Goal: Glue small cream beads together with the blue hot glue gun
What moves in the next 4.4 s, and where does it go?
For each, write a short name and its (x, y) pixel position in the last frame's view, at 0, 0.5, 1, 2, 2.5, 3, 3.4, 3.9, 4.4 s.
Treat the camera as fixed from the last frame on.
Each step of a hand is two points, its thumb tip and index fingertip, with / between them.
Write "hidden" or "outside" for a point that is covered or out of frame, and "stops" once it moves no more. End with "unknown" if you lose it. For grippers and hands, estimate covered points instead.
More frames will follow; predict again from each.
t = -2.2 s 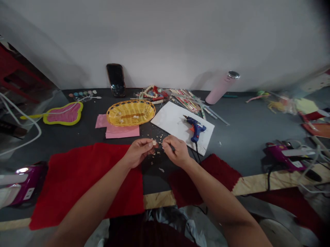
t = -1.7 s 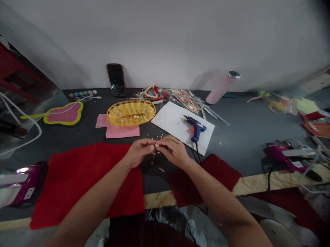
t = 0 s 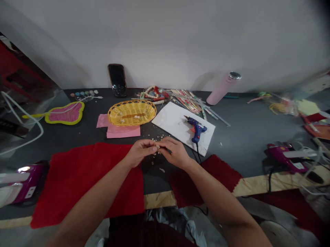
small cream bead cluster: (158, 147) (154, 140) hidden hidden hidden hidden hidden hidden hidden
left hand: (157, 149)/(159, 146) (153, 142)/(154, 141) (129, 120)/(128, 118) (155, 144)/(154, 147) (152, 142)/(152, 145) (152, 142)/(153, 142) (153, 142)/(153, 142) (157, 148)/(159, 139) (162, 160)/(161, 161)
right hand: (160, 149)/(154, 145) (162, 143)/(163, 146) (173, 135)/(177, 143) (193, 129)/(190, 133) (200, 132)/(197, 136) (189, 130)/(183, 123) (213, 142)/(209, 135) (201, 162)/(197, 154) (170, 177)/(164, 162)

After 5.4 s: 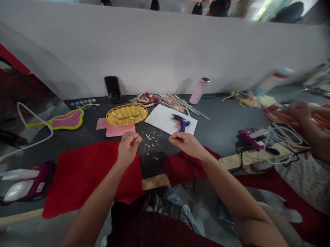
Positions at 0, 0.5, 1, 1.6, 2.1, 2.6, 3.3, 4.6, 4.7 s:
left hand: (140, 139)/(140, 142) (149, 134)/(149, 137) (151, 138)/(151, 142) (147, 136)/(148, 136) (151, 136)/(154, 136) (148, 133)/(147, 139) (120, 123)/(123, 129) (141, 134)/(144, 131) (144, 136)/(148, 131)
right hand: (171, 140)/(169, 140) (151, 141)/(146, 136) (150, 154)/(148, 156) (162, 126)/(162, 126) (153, 139)/(149, 134) (154, 140)/(149, 132) (170, 121)/(173, 126) (157, 132)/(152, 131) (157, 132)/(152, 130)

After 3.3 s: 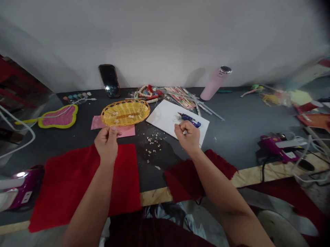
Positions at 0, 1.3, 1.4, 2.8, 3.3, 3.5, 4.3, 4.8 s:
small cream bead piece: hidden hidden hidden (140, 136) (151, 142) stops
left hand: (114, 127)/(118, 133) (141, 138)/(145, 133) (144, 139)/(149, 134) (140, 135)/(142, 133) (153, 145)/(154, 143) stops
right hand: (176, 125)/(180, 132) (159, 136)/(153, 134) (159, 136)/(153, 134) (159, 140)/(156, 139) (156, 144)/(151, 143) (156, 146)/(148, 144) (155, 145)/(151, 142) (156, 144)/(151, 144)

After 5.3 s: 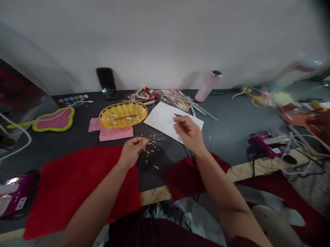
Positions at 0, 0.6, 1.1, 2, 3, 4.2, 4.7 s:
blue hot glue gun: (179, 117) (187, 124) (193, 120) (193, 116) (166, 137) stops
small cream bead piece: (147, 141) (143, 139) (143, 140) (143, 139) (142, 137) stops
left hand: (147, 141)/(147, 141) (142, 139)/(143, 139) (143, 140)/(143, 140) (143, 139)/(143, 139) (141, 139)/(141, 140) stops
right hand: (178, 126)/(175, 121) (184, 130)/(190, 138) (195, 123)/(193, 128) (184, 125)/(186, 122) (169, 144)/(163, 149) stops

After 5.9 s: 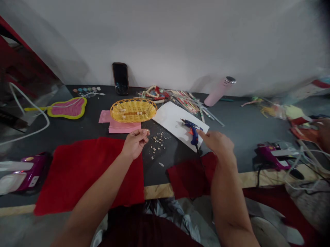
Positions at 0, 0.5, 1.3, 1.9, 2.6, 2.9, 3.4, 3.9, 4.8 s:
small cream bead piece: (148, 132) (147, 131) (152, 135) (154, 137) (157, 140) stops
left hand: (147, 131)/(147, 132) (146, 131)/(147, 131) (151, 135)/(152, 134) (154, 137)/(154, 137) (158, 140)/(157, 141) stops
right hand: (197, 131)/(203, 138) (155, 141)/(153, 140) (163, 136)/(160, 135) (162, 138)/(159, 137) (161, 141)/(160, 142) stops

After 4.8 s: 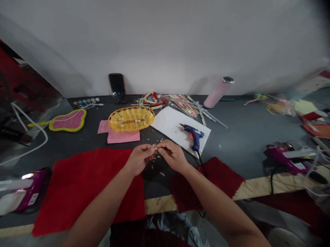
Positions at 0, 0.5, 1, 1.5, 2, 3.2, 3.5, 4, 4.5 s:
blue hot glue gun: (195, 134) (195, 134) (195, 134) (194, 135) (197, 131) (169, 145) stops
small cream bead piece: (155, 148) (156, 149) (150, 142) (150, 142) (149, 141) (147, 140) stops
left hand: (155, 149)/(154, 151) (155, 149)/(156, 151) (148, 142)/(149, 143) (148, 142)/(149, 143) (147, 141)/(149, 141) (145, 141)/(146, 141) stops
right hand: (160, 149)/(156, 149) (160, 147)/(157, 147) (167, 140)/(160, 139) (194, 138)/(202, 148) (198, 134)/(198, 136) (171, 154)/(166, 157) stops

